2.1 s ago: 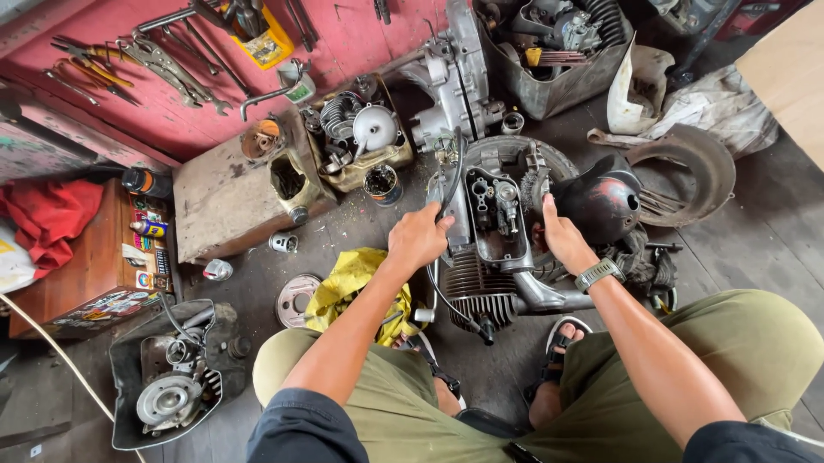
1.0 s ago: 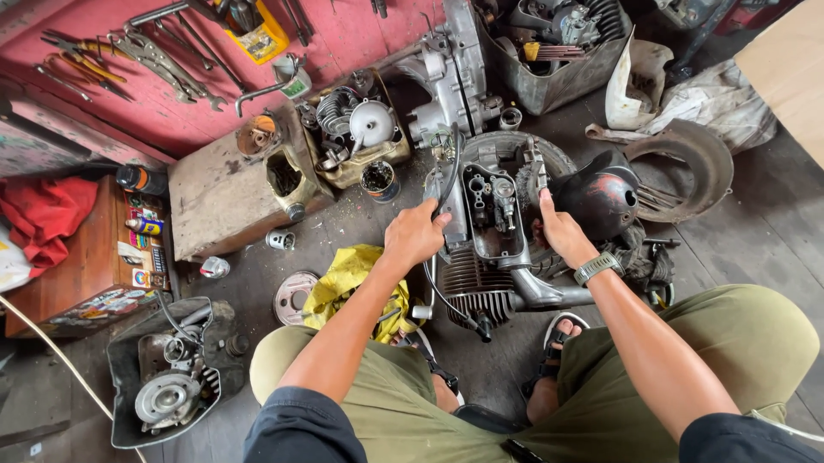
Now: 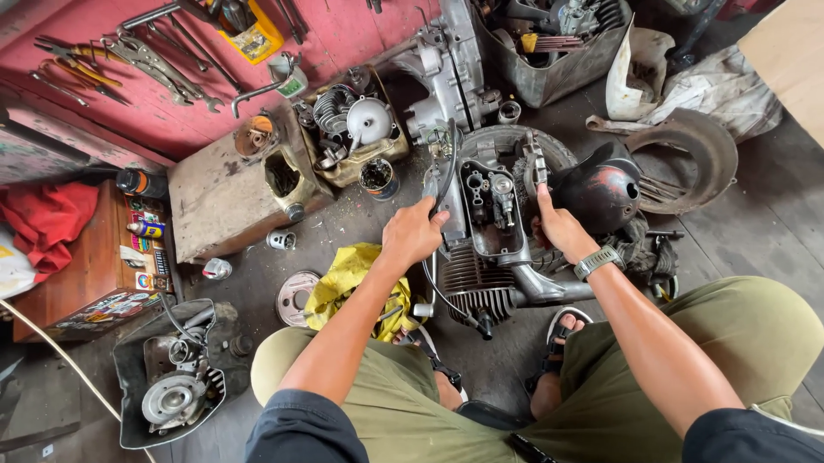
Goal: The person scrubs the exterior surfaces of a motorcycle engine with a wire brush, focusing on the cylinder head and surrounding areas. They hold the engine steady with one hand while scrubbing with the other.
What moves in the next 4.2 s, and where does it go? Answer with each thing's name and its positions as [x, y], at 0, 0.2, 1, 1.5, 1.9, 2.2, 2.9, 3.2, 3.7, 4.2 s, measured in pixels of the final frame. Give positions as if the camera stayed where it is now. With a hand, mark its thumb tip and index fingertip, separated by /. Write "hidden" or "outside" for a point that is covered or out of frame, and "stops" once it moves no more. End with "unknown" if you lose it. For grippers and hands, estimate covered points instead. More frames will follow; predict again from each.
wire brush with red handle: [538, 171] [538, 173] [540, 189] [538, 182] [541, 189] stops
right hand: [543, 191]/[533, 234] [541, 188]/[530, 232] [547, 199]/[536, 219] [543, 196]/[534, 222] [547, 195]/[535, 216] [548, 197]/[535, 219] [548, 198]/[534, 225] [550, 198]/[534, 224] [550, 199]/[542, 209] [546, 202]/[538, 221]

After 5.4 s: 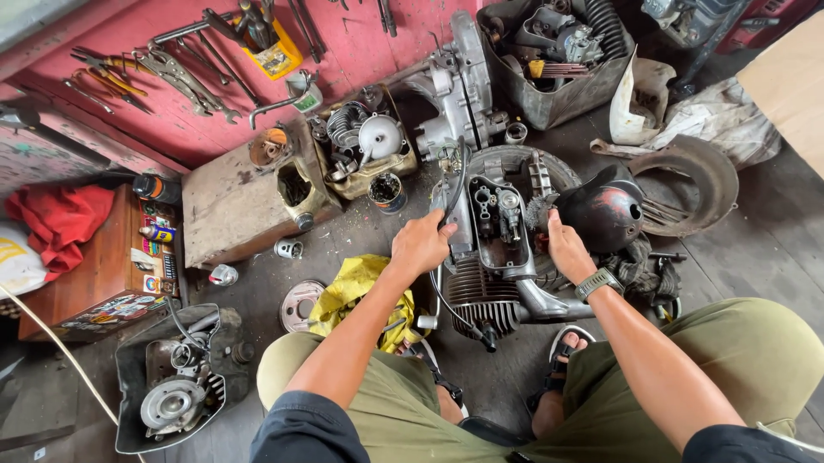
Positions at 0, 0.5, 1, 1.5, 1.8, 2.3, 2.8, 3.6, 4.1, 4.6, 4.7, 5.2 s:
wire brush with red handle: [545, 212] [546, 211] [546, 213] [545, 211] [545, 211] [546, 214] [544, 226] [545, 228] [548, 229] [543, 243] [542, 250] [543, 265]
right hand: [554, 219]/[539, 239] [558, 220]/[545, 229] [556, 217]/[542, 250] [556, 220]/[539, 239] [555, 216]/[541, 248] [557, 218]/[543, 251] [559, 224]/[544, 243] [557, 228]/[552, 259] [559, 232]/[561, 267] [558, 238]/[563, 266] [559, 242]/[577, 259] [559, 259]/[603, 261]

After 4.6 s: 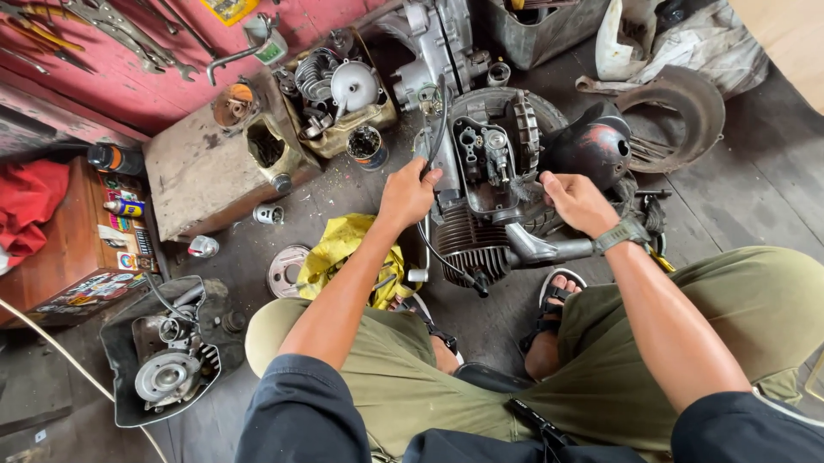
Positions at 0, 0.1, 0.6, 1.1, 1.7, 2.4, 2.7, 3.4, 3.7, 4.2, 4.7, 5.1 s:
wire brush with red handle: [530, 184] [530, 190] [531, 206] [529, 208] [544, 142] [567, 136] [562, 151] [536, 170] [536, 163] [530, 168] [535, 181] [536, 174]
right hand: [546, 177]/[551, 206] [547, 180]/[565, 197] [548, 197]/[591, 198] [544, 198]/[578, 196] [550, 177]/[548, 203] [587, 185]/[586, 176] [582, 202]/[588, 182] [551, 202]/[553, 192] [546, 200]/[552, 186] [542, 191]/[545, 181] [546, 214]/[554, 206] [547, 212]/[554, 205]

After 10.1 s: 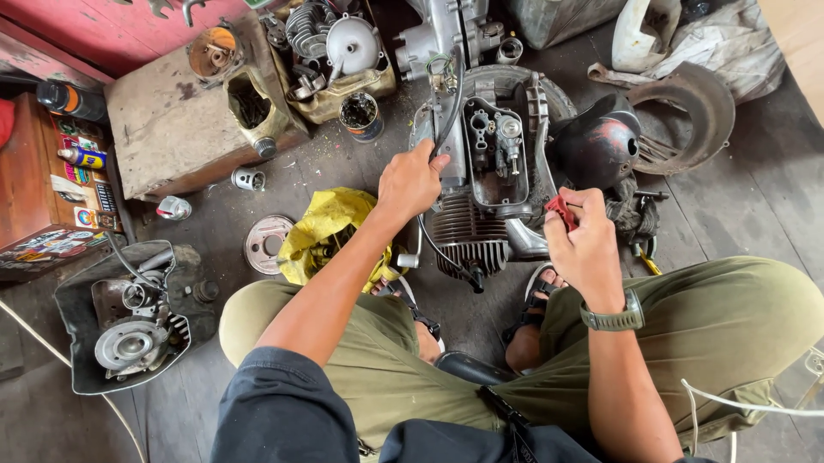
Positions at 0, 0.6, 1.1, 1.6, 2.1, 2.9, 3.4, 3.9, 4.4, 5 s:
wire brush with red handle: [545, 170] [542, 169] [542, 177] [542, 172] [542, 171] [584, 78] [592, 29] [585, 43] [608, 39] [620, 36]
black spark plug cable: [433, 154] [433, 153] [431, 154] [432, 155] [431, 154] [436, 154] [432, 154] [421, 165] [437, 164] [469, 171]
left hand: [445, 157]/[433, 158] [446, 157]/[435, 157] [444, 159]/[433, 160] [447, 159]/[435, 157] [446, 158]/[435, 157] [446, 156]/[431, 158] [443, 155]/[424, 161] [422, 172]/[418, 170] [433, 174]/[444, 170] [468, 203]/[482, 175]
right hand: [554, 212]/[562, 193] [553, 219]/[561, 198] [560, 222]/[565, 201] [553, 217]/[560, 196] [552, 216]/[558, 194] [610, 114]/[621, 98] [592, 114]/[593, 103] [596, 124]/[596, 111] [615, 122]/[616, 110] [626, 120]/[632, 105]

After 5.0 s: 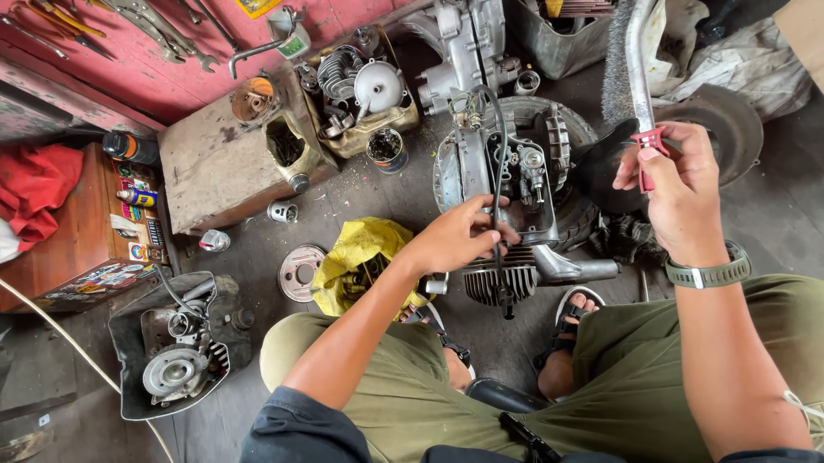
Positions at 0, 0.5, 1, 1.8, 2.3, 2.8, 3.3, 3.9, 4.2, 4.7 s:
wire brush with red handle: [635, 75] [582, 101] [584, 99] [577, 113] [568, 124] [563, 143] [563, 163] [558, 148] [559, 143] [562, 142]
black spark plug cable: [496, 203] [518, 199] [517, 199] [477, 195] [458, 191] stops
left hand: [495, 234]/[508, 206] [526, 257]/[537, 243] [522, 256]/[532, 245] [482, 202]/[485, 201] [462, 191]/[456, 208] [467, 197]/[457, 196] stops
right hand: [647, 151]/[652, 137] [622, 171]/[623, 154] [627, 168]/[628, 151] [620, 172]/[620, 159] [611, 178]/[609, 169] [589, 185]/[586, 185] [590, 195]/[592, 207] [581, 194]/[581, 200] [577, 191]/[577, 198] [586, 190]/[582, 201]

